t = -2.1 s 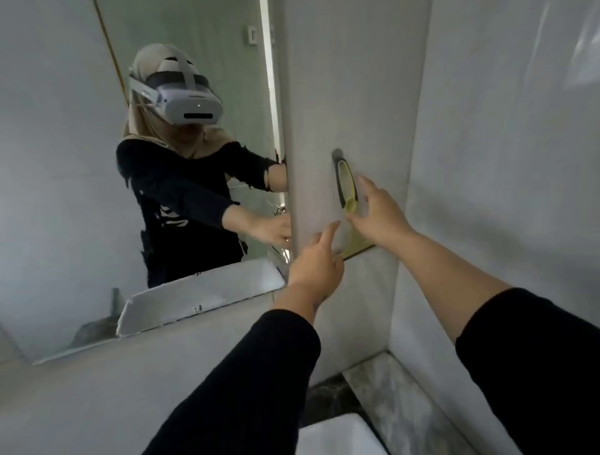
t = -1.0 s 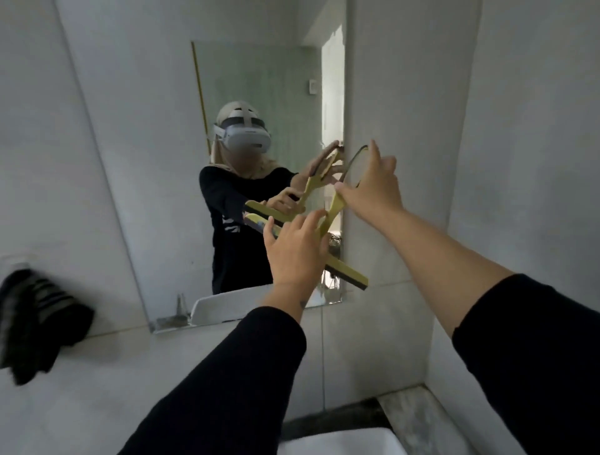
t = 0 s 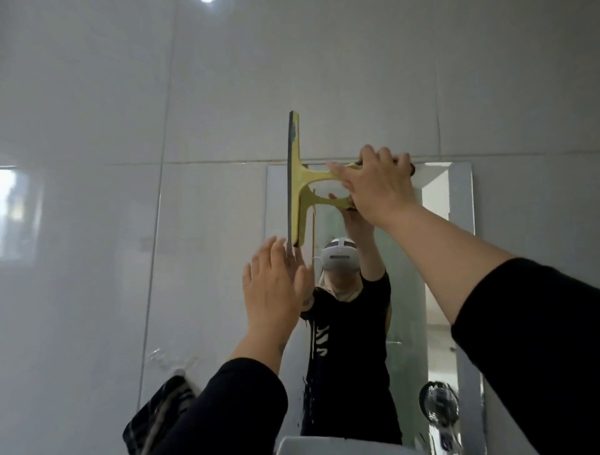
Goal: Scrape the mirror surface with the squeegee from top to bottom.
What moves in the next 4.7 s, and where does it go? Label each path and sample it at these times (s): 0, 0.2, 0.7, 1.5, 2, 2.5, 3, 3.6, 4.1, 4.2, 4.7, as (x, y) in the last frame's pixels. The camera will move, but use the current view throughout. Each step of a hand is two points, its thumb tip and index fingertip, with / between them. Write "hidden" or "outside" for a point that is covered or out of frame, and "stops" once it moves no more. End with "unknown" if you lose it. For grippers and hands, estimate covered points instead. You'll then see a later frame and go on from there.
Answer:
yellow-green squeegee: (314, 175) (293, 155) (311, 167) (442, 182) (384, 216) (311, 227) (385, 232) (423, 257) (346, 269) (343, 269) (329, 289)
left hand: (304, 263)/(281, 238) (310, 264)/(277, 238) (321, 291)/(285, 242) (322, 292)/(285, 244) (321, 289)/(279, 246) (303, 299)/(255, 259) (301, 301)/(256, 260) (303, 303)/(258, 261) (288, 276)/(261, 259) (275, 271)/(260, 259) (290, 289)/(259, 263)
right hand: (350, 174)/(328, 153) (328, 158)/(302, 138) (340, 170)/(316, 154) (460, 203)/(449, 176) (369, 240)/(389, 212) (326, 254)/(313, 220) (410, 259)/(385, 226) (417, 285)/(423, 252) (342, 300)/(348, 265) (339, 301)/(344, 265) (354, 319)/(329, 285)

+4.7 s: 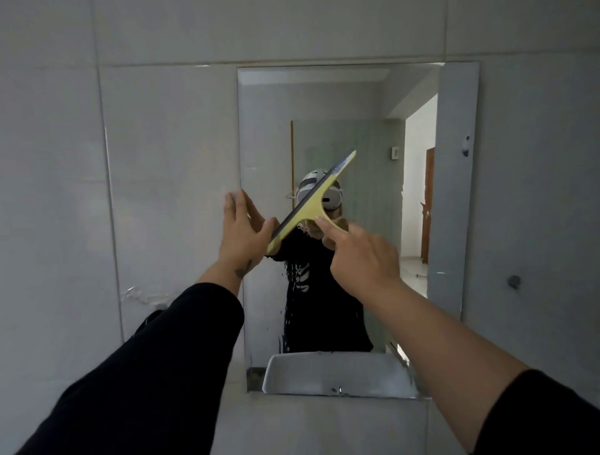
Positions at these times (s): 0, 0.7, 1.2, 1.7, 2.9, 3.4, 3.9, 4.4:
yellow-green squeegee: (316, 212) (415, 228) (375, 256) (311, 275) (396, 299) (317, 323) (314, 342) (392, 335)
left hand: (273, 217)/(235, 191) (300, 256)/(271, 219) (274, 253)/(258, 219) (258, 262)/(240, 229) (280, 288)/(244, 244) (260, 286)/(240, 249) (271, 342)/(240, 300) (291, 343)/(243, 305)
right hand: (343, 243)/(316, 209) (430, 263)/(416, 225) (373, 290)/(375, 251) (326, 317)/(312, 270) (398, 337)/(397, 297) (319, 362)/(320, 319) (346, 383)/(318, 337) (414, 369)/(395, 330)

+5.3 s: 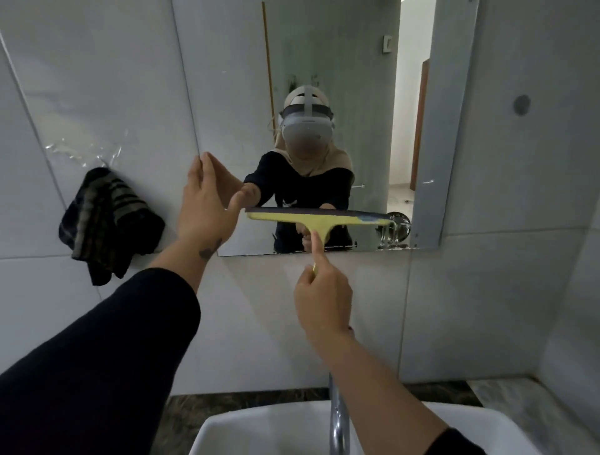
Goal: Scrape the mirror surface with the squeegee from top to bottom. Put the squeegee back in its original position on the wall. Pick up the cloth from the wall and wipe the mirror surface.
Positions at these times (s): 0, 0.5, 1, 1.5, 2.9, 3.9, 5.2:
yellow-green squeegee: (319, 229) (299, 237) (392, 245) (451, 285) (549, 159) (535, 163) (535, 163)
dark striped cloth: (108, 223) (108, 223) (108, 223) (108, 223) (108, 223) (108, 223) (114, 148)
left hand: (240, 189)/(200, 151) (251, 226)/(215, 182) (314, 265)/(294, 221) (380, 276)/(366, 228) (492, 227)/(519, 178) (323, 181)/(335, 176) (61, 89)/(88, 91)
right hand: (312, 264)/(318, 226) (330, 274)/(306, 230) (412, 274)/(392, 234) (462, 310)/(463, 284) (519, 130)/(546, 73) (351, 153)/(340, 149) (74, 75)/(73, 50)

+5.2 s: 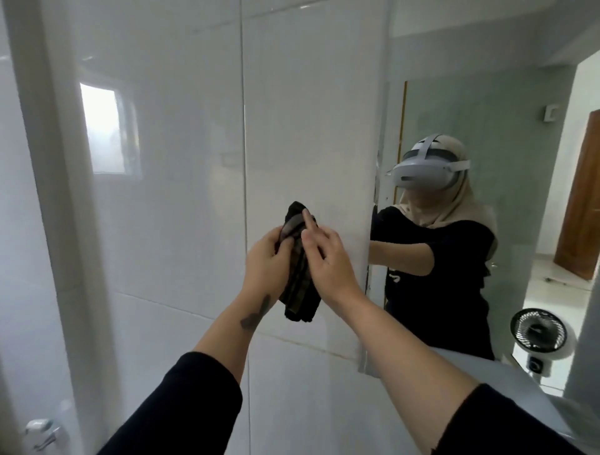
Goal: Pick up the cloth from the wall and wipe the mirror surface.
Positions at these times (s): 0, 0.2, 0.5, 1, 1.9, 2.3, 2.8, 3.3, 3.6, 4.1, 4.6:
dark striped cloth: (299, 263) (343, 207) (420, 87) (448, 18) outside outside (484, 74) (450, 156) (568, 161) outside (545, 224)
left hand: (289, 238)/(304, 237) (339, 177)/(358, 164) (369, 94)/(373, 83) (412, 173)/(383, 117) (409, 179)/(379, 122) (416, 177)/(385, 118) (415, 175)/(382, 120) (412, 255)/(381, 214) (415, 260)/(378, 215) (410, 262)/(377, 215) (416, 259)/(379, 212)
right hand: (301, 230)/(301, 207) (355, 163)/(363, 132) (433, 26)/outside (392, 8)/outside outside outside (429, 69)/(445, 18) (397, 164)/(393, 125) (503, 159)/(516, 112) outside (492, 210)/(519, 174)

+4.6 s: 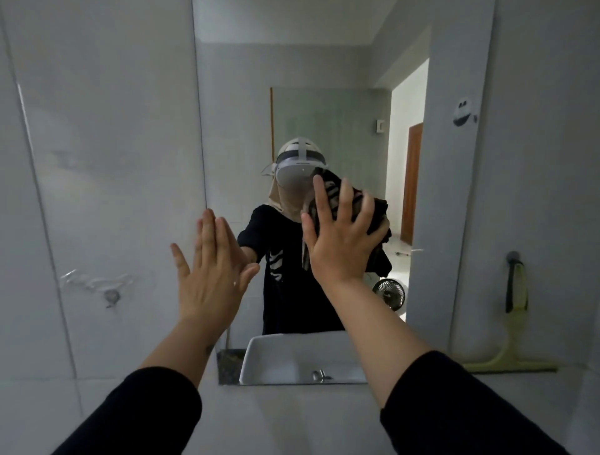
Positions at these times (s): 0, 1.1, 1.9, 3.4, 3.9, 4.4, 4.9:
dark striped cloth: (347, 218) (366, 260) (387, 289) (411, 333) (414, 370) (344, 378) (256, 368)
left hand: (255, 262)/(214, 219) (238, 288)/(191, 257) (240, 290)/(194, 257) (265, 383)/(236, 325) (265, 381)/(237, 327) (236, 413)/(203, 367) (199, 425)/(163, 381)
right hand: (309, 210)/(325, 176) (329, 257)/(335, 223) (362, 277)/(383, 251) (382, 322)/(398, 293) (393, 356)/(414, 332) (305, 382)/(305, 356) (232, 381)/(205, 367)

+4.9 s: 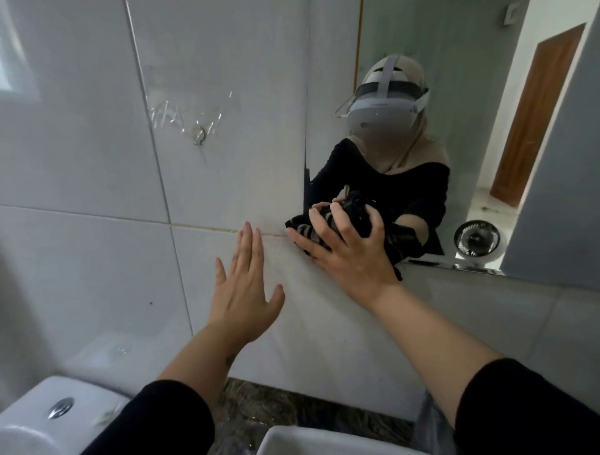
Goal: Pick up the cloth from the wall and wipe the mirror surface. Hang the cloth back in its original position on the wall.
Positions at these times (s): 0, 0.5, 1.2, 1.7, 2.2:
dark striped cloth: (347, 235) (217, 197) (195, 175) (202, 189) (196, 189)
left hand: (283, 278)/(250, 224) (184, 145)/(214, 144) (164, 136)/(181, 127) (168, 143)/(184, 135) (194, 182)/(192, 137)
right hand: (317, 248)/(293, 219) (183, 179)/(183, 110) (198, 116)/(192, 116) (207, 149)/(205, 141) (210, 198)/(214, 152)

